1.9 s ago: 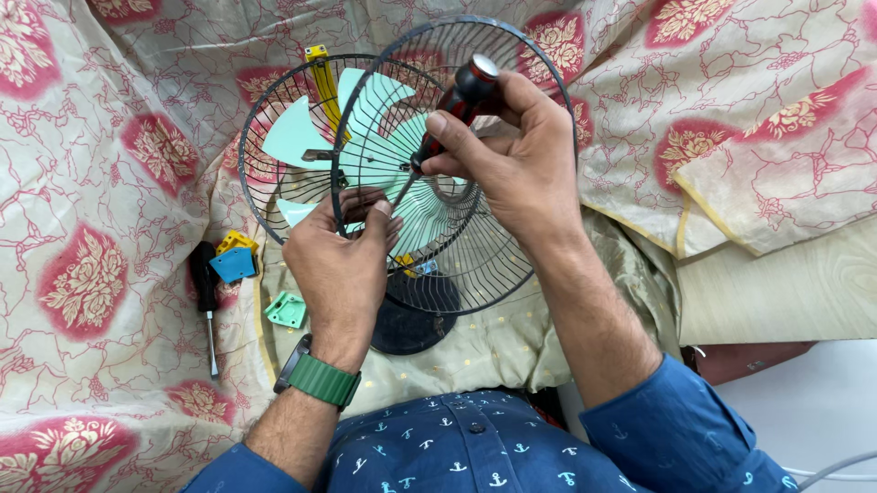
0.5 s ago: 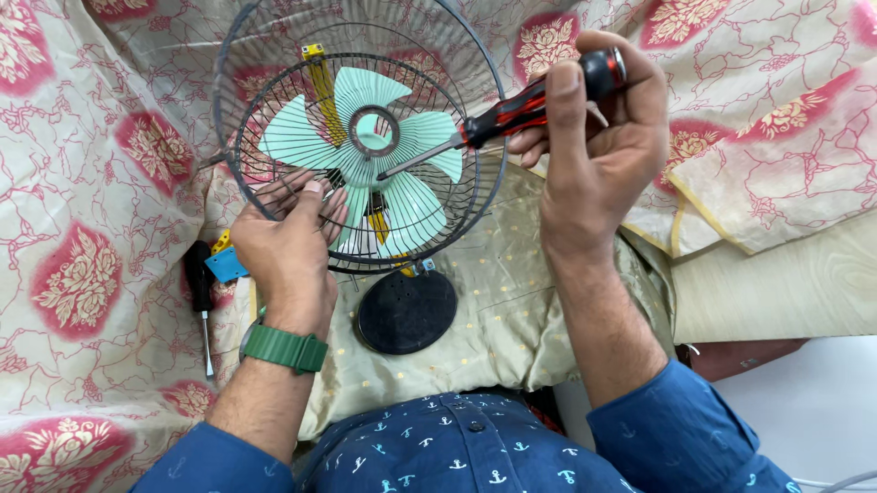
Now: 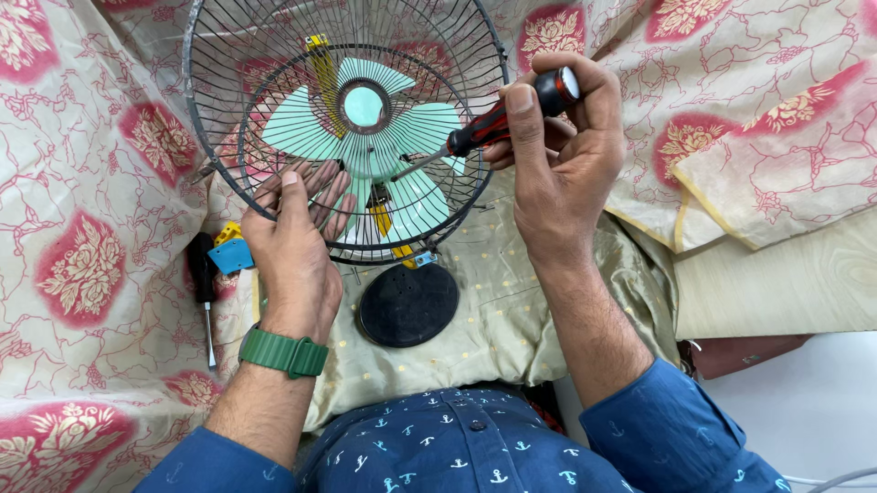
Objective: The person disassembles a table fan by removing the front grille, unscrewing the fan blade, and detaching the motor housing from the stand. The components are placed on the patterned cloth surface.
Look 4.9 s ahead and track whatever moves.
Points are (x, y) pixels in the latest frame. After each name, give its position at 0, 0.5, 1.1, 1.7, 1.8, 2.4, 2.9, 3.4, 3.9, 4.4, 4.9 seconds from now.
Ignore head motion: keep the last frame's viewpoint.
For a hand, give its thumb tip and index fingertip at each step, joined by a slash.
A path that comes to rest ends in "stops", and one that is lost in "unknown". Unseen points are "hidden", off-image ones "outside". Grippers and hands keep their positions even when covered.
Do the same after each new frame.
black wire front fan grille: (356, 99) (348, 99) (340, 92) (319, 65) (326, 67) (328, 33) (361, 29) (380, 11) outside (319, 5) (346, 25)
red and black screwdriver: (477, 133) (458, 149) (441, 154) (430, 143) (424, 145) (415, 226) (427, 207) (435, 196) (437, 198) (430, 202) (421, 222)
left hand: (287, 174)/(306, 170) (263, 173)/(298, 166) (307, 167)/(290, 149) (281, 159)/(276, 135) (283, 152)/(276, 129) (243, 123)/(265, 112) (259, 104)/(289, 94) (300, 108)/(322, 94) (332, 125)/(332, 100) (383, 154)/(362, 129) (372, 155)/(358, 126)
right hand: (519, 92)/(539, 73) (489, 114)/(508, 92) (466, 127)/(489, 102) (455, 119)/(481, 94) (448, 118)/(470, 92) (385, 218)/(372, 198) (406, 180)/(373, 178) (410, 162)/(382, 165) (417, 154)/(393, 149) (409, 165)/(397, 151) (400, 181)/(394, 175)

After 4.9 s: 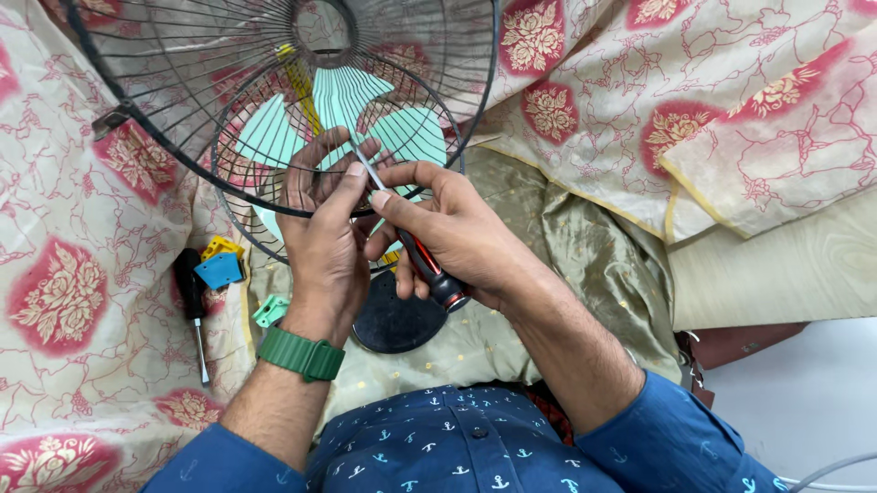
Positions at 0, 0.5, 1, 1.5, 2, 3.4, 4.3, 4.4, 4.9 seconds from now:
black wire front fan grille: (315, 33) (339, 47) (363, 53) (358, 72) (352, 86) (335, 71) (369, 75) stops
red and black screwdriver: (408, 236) (417, 241) (422, 230) (418, 224) (409, 224) (405, 222) (408, 211) (410, 210) (424, 213)
left hand: (353, 169)/(337, 137) (360, 189)/(334, 138) (370, 199)/(341, 132) (373, 213)/(348, 161) (367, 219)/(356, 186) (350, 199)/(340, 175) (355, 206)/(321, 147) (355, 206)/(319, 149) (357, 212)/(312, 143)
right hand: (382, 197)/(378, 187) (383, 219)/(376, 199) (392, 204)/(378, 202) (388, 191)/(371, 206) (387, 236)/(384, 232) (397, 251)/(402, 222) (409, 236)/(396, 203) (409, 234)/(398, 201) (426, 238)/(405, 205)

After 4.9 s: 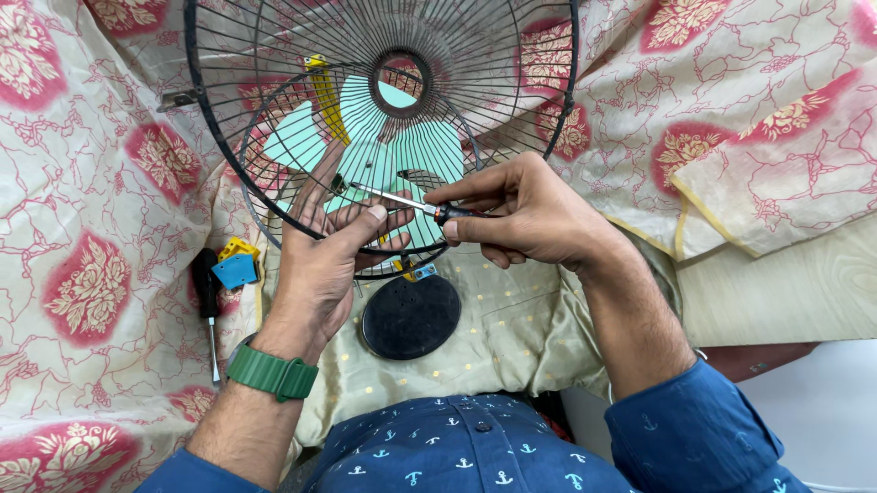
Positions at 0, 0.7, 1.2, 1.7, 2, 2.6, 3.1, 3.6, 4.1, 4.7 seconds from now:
black wire front fan grille: (393, 82) (331, 79) (347, 83) (362, 82) (448, 93) (421, 76) (416, 82) (429, 96) (407, 97) (408, 99)
red and black screwdriver: (444, 212) (435, 209) (422, 214) (416, 219) (428, 216) (428, 195) (425, 197) stops
left hand: (379, 210)/(339, 144) (342, 200)/(317, 152) (349, 195)/(326, 158) (345, 194)/(324, 144) (384, 201)/(378, 156) (390, 195)/(376, 151) (388, 202)/(352, 138) (381, 212)/(358, 152) (379, 212)/(358, 154) (377, 215)/(359, 162)
right hand: (445, 235)/(425, 205) (445, 235)/(422, 200) (430, 233)/(407, 205) (418, 221)/(397, 199) (407, 207)/(392, 186) (422, 208)/(400, 180) (425, 217)/(429, 190) (418, 216)/(424, 187) stops

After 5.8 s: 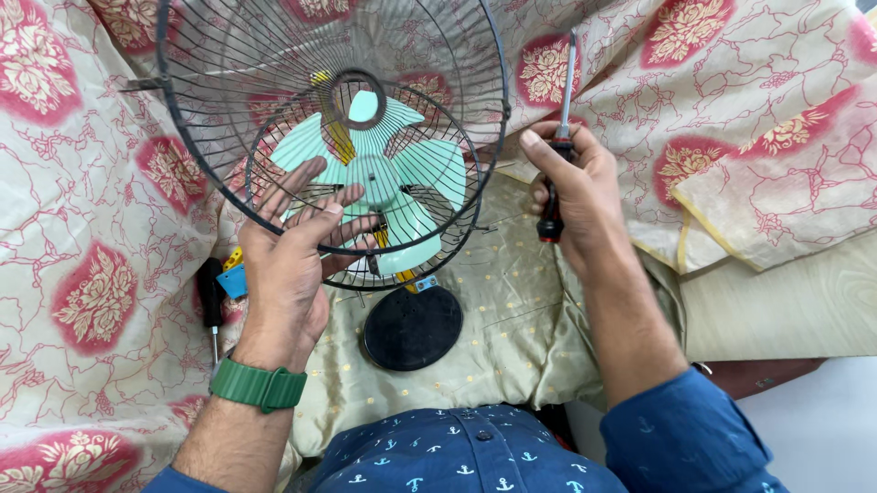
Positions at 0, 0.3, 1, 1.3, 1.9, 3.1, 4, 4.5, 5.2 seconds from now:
black wire front fan grille: (345, 96) (389, 134) (401, 131) (398, 133) (373, 124) (363, 112) (402, 122) (391, 123) (395, 137)
red and black screwdriver: (562, 142) (540, 166) (561, 172) (561, 170) (553, 164) (417, 246) (430, 221) (427, 204) (463, 215)
left hand: (333, 209)/(319, 161) (366, 232)/(360, 192) (380, 220)/(378, 213) (382, 224)/(382, 220) (341, 206)/(352, 188) (326, 200)/(326, 178) (353, 209)/(353, 187) (349, 213)/(356, 191) (355, 215)/(360, 194)
right hand: (525, 140)/(532, 128) (497, 156)/(500, 150) (517, 163)/(523, 144) (516, 161)/(520, 142) (548, 151)/(546, 139) (411, 216)/(379, 208) (432, 192)/(406, 184) (427, 210)/(415, 195) (451, 236)/(450, 216)

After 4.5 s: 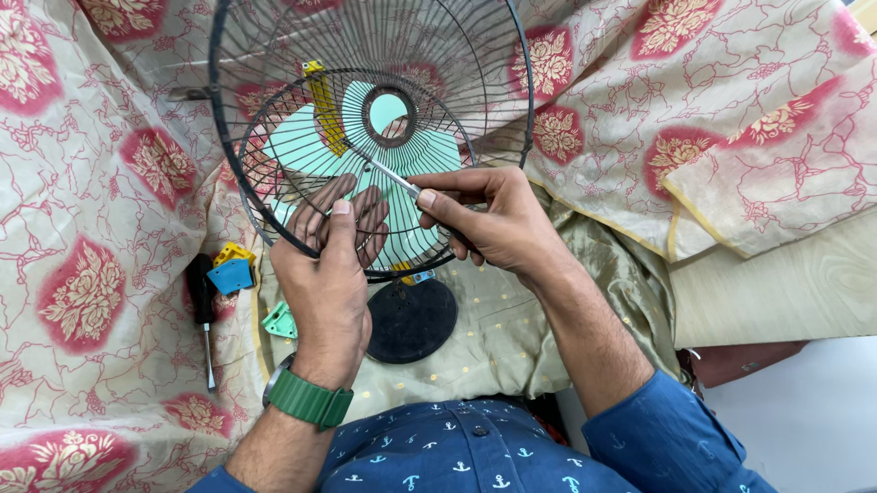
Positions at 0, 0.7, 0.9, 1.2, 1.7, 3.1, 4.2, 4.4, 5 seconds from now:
black wire front fan grille: (384, 110) (387, 125) (361, 116) (340, 103) (372, 107) (502, 99) (535, 175) (506, 190) (489, 184)
red and black screwdriver: (422, 194) (459, 205) (485, 218) (546, 154) (543, 160) (604, 185) (595, 246) (575, 249) (564, 244)
left hand: (341, 205)/(349, 182) (348, 206)/(352, 185) (335, 208)/(334, 190) (321, 195)/(330, 178) (351, 197)/(342, 183) (288, 166)/(311, 189) (309, 184)/(336, 219) (317, 190)/(346, 222) (316, 207)/(342, 233)
right hand: (422, 201)/(409, 185) (448, 227)/(445, 207) (489, 236)/(485, 224) (513, 143)/(517, 155) (492, 164)/(493, 140) (568, 174)/(570, 157) (570, 236)/(578, 231) (549, 240)/(555, 236) (540, 230)/(547, 238)

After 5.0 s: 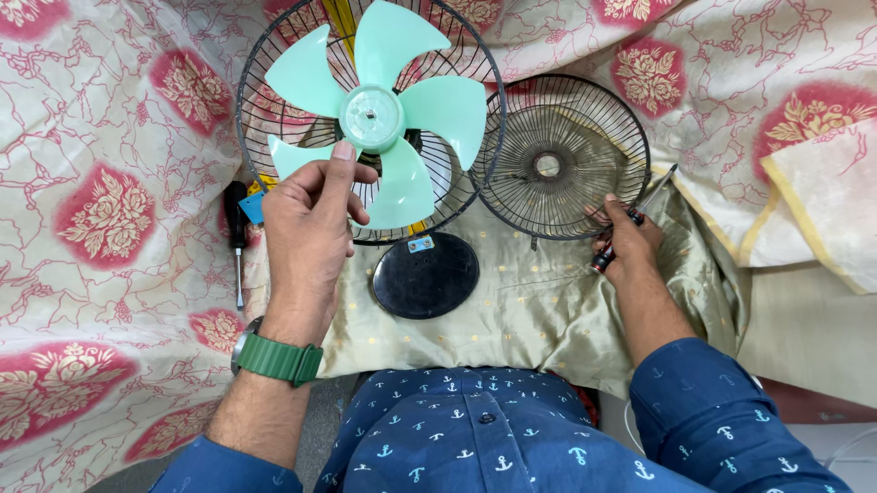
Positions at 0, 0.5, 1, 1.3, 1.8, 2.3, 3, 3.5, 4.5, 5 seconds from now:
black wire front fan grille: (554, 160) (472, 215) stops
red and black screwdriver: (634, 218) (663, 210) (704, 87) outside outside (485, 1) (397, 53) (393, 52) (403, 29) (470, 63)
mint green fan blade: (371, 116) (371, 116) (371, 116) (371, 116) (371, 116) (371, 116) (354, 99) (358, 104) (347, 89) (369, 105)
left hand: (346, 148)/(374, 180) (311, 146)/(341, 175) (300, 139)/(332, 167) (360, 157)/(381, 171) (499, 234)/(506, 212) (307, 131)/(294, 115) (351, 106)/(314, 131) (346, 116)/(322, 136) (320, 104)/(297, 106) (337, 110)/(312, 106)
right hand: (610, 198)/(615, 208) (644, 202)/(667, 209) (710, 64)/(696, 63) outside outside outside/(452, 27) (358, 96)/(396, 75) (359, 105)/(403, 95) (365, 82)/(388, 68) (428, 98)/(437, 93)

